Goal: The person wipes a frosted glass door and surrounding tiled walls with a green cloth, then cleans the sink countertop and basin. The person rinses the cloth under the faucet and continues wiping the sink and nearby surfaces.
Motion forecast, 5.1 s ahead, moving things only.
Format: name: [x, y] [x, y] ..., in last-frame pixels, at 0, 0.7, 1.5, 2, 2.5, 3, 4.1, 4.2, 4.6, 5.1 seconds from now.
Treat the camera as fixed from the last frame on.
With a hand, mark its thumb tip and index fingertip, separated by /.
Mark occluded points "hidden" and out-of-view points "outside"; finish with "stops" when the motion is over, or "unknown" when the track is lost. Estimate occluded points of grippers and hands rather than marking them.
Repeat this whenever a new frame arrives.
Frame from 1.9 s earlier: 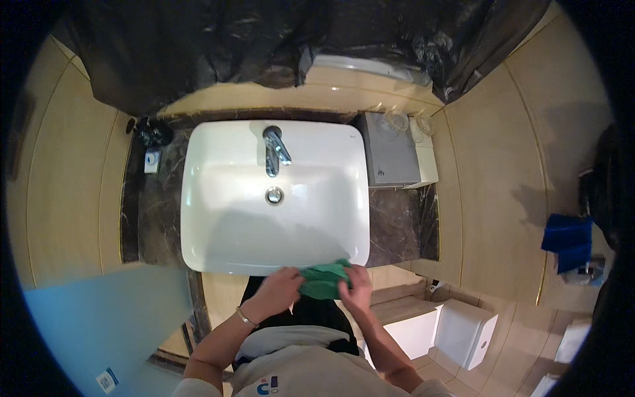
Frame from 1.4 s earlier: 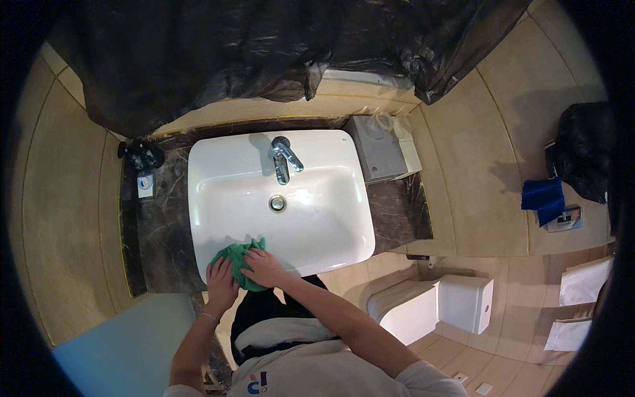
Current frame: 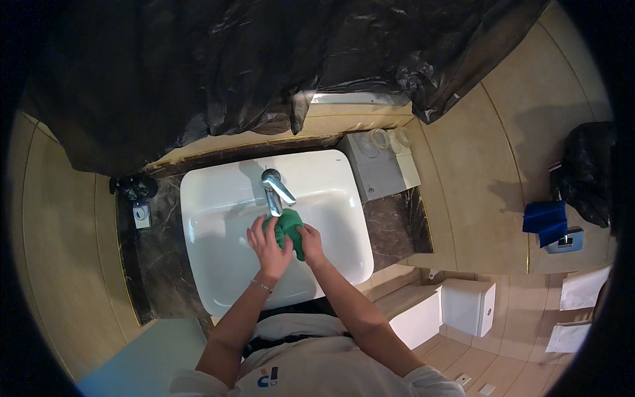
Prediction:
green cloth: [289, 229] [280, 238] [272, 216] [288, 230] [268, 210] [280, 226] [268, 225] [283, 231] [282, 228] [279, 221]
left hand: [289, 235]/[282, 217] [295, 191]/[293, 174] [268, 208]/[279, 209] [282, 218]/[284, 216] [275, 215]/[278, 216] [278, 212]/[284, 212] [273, 215]/[278, 214] [285, 212]/[288, 214] [285, 222]/[280, 204] [275, 213]/[281, 212]
right hand: [297, 227]/[291, 225] [279, 202]/[273, 200] [275, 215]/[274, 215] [292, 206]/[296, 214] [284, 201]/[282, 208] [289, 206]/[289, 214] [268, 219]/[272, 220] [287, 211]/[290, 218] [284, 203]/[277, 209] [263, 226]/[268, 225]

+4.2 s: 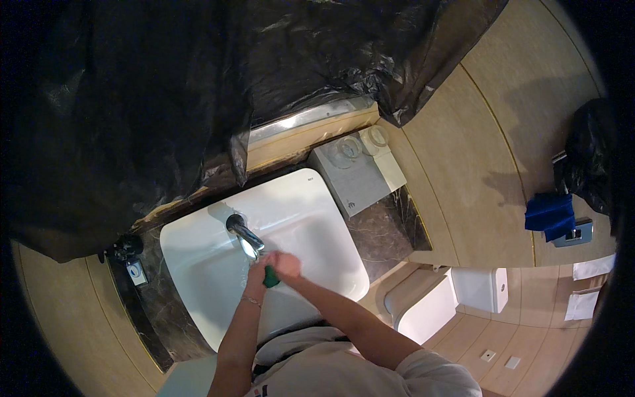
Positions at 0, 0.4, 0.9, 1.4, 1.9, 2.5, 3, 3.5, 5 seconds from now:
green cloth: [270, 277] [267, 277] [261, 272] [265, 287] [264, 270] [273, 276] [269, 283] [279, 294] [277, 322]
left hand: [268, 257]/[272, 256] [268, 272]/[260, 254] [258, 262]/[264, 260] [272, 275]/[268, 271] [258, 255]/[268, 255] [266, 267]/[255, 258] [256, 273]/[238, 252] [278, 302]/[254, 280] [281, 311]/[273, 293]
right hand: [269, 259]/[274, 262] [264, 251]/[259, 256] [245, 286]/[251, 280] [262, 254]/[257, 259] [257, 271]/[260, 271] [274, 253]/[262, 269] [263, 266]/[253, 271] [283, 286]/[270, 284] [267, 335]/[272, 326]

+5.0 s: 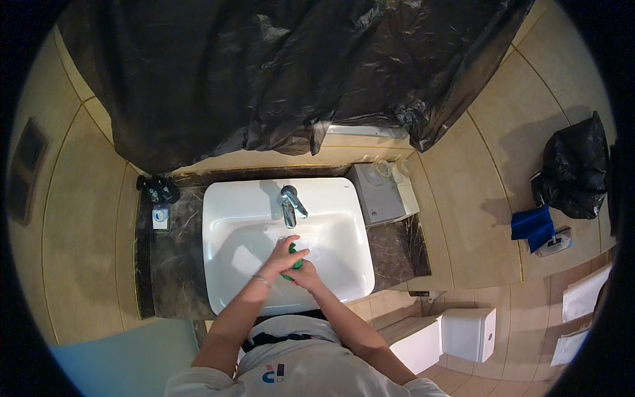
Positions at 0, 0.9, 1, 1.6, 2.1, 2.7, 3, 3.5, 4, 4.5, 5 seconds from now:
green cloth: [295, 261] [280, 262] [280, 263] hidden hidden [308, 265] [321, 259] [319, 272] [309, 271] hidden hidden
left hand: [303, 250]/[298, 236] [294, 228]/[287, 244] [297, 228]/[288, 244] [301, 242]/[293, 251] [301, 249]/[297, 258] [297, 271]/[329, 244] [330, 246]/[329, 250] [337, 234]/[322, 258] [338, 233]/[316, 247] [301, 246]/[292, 252] [307, 257]/[298, 262]
right hand: [284, 269]/[288, 266] [279, 272]/[275, 273] [277, 274]/[276, 275] [269, 267]/[273, 271] [282, 274]/[288, 274] [319, 279]/[295, 271] [324, 266]/[309, 262] [331, 281]/[304, 273] [293, 265]/[298, 264] [272, 260]/[274, 267] [278, 269]/[283, 262]

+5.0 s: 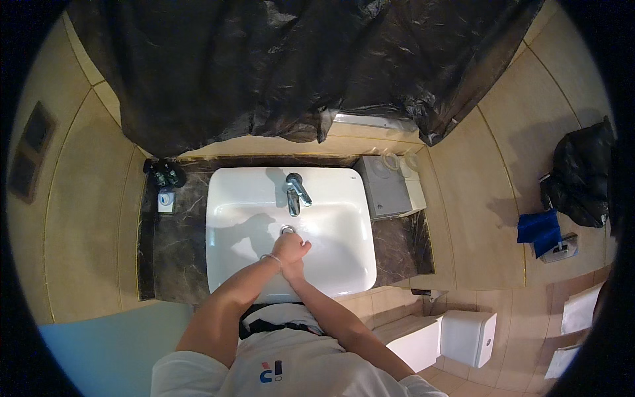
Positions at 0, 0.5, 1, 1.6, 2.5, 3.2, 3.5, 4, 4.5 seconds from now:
green cloth: hidden hidden hidden [286, 258] [286, 233] [280, 224] [296, 238] [312, 246] [320, 245]
left hand: [307, 242]/[298, 247] [301, 234]/[295, 241] [292, 234]/[287, 242] [292, 236]/[288, 243] [267, 245]/[269, 226] [280, 231]/[273, 207] [264, 226]/[267, 218] [286, 246]/[284, 205] [275, 231]/[291, 228]
right hand: [277, 253]/[283, 246] [279, 256]/[284, 255] [274, 259]/[282, 261] [276, 263]/[286, 257] [325, 239]/[317, 234] [320, 244]/[314, 235] [337, 243]/[327, 242] [330, 249]/[323, 238] [310, 246]/[306, 235]

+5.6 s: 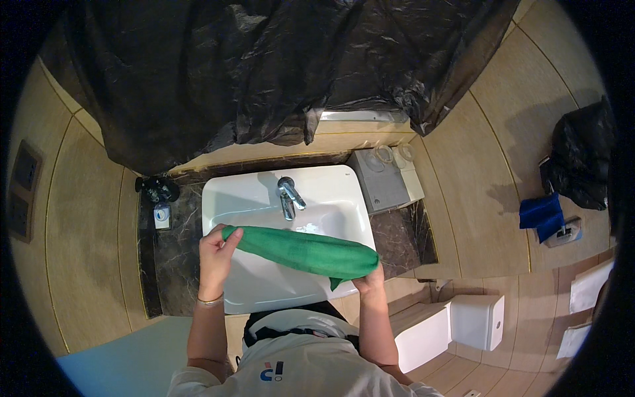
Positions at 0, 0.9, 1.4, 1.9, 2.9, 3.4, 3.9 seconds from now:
green cloth: [301, 252] [290, 242] [295, 233] [291, 255] [283, 264] [300, 295] [257, 308]
left hand: [240, 233]/[239, 238] [227, 224]/[228, 229] [230, 217]/[226, 199] [236, 242]/[234, 234] [274, 237]/[290, 225] [297, 268]/[309, 274] [236, 290]/[248, 283]
right hand: [364, 250]/[355, 244] [367, 249]/[364, 241] [360, 252]/[363, 231] [347, 264]/[348, 255] [327, 306]/[317, 293] [300, 280]/[298, 275] [239, 303]/[237, 305]

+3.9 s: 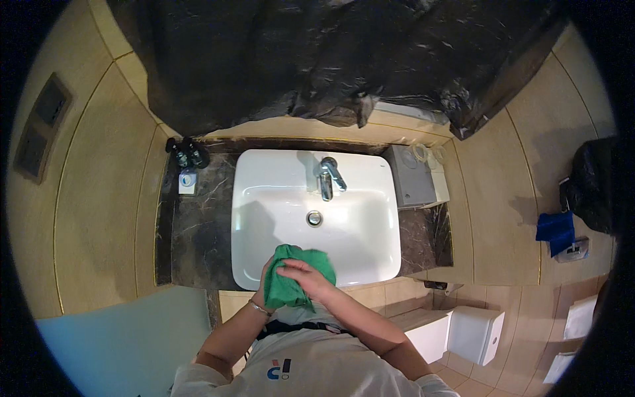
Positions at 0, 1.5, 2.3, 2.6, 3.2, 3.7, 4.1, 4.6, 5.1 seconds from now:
green cloth: [295, 276] [248, 140] [233, 164] [233, 227] [308, 255] [387, 223] [370, 152] [373, 151] [382, 164]
left hand: [274, 255]/[288, 249] [245, 147]/[233, 136] [235, 184]/[228, 178] [240, 244]/[233, 232] [319, 277]/[314, 260] [395, 237]/[393, 228] [376, 168]/[369, 158] [380, 154]/[378, 143] [390, 179]/[390, 165]
right hand: [279, 268]/[274, 271] [250, 146]/[255, 129] [235, 182]/[234, 164] [241, 247]/[234, 230] [328, 273]/[334, 257] [399, 232]/[403, 219] [377, 165]/[374, 154] [381, 154]/[388, 144] [392, 181]/[396, 170]

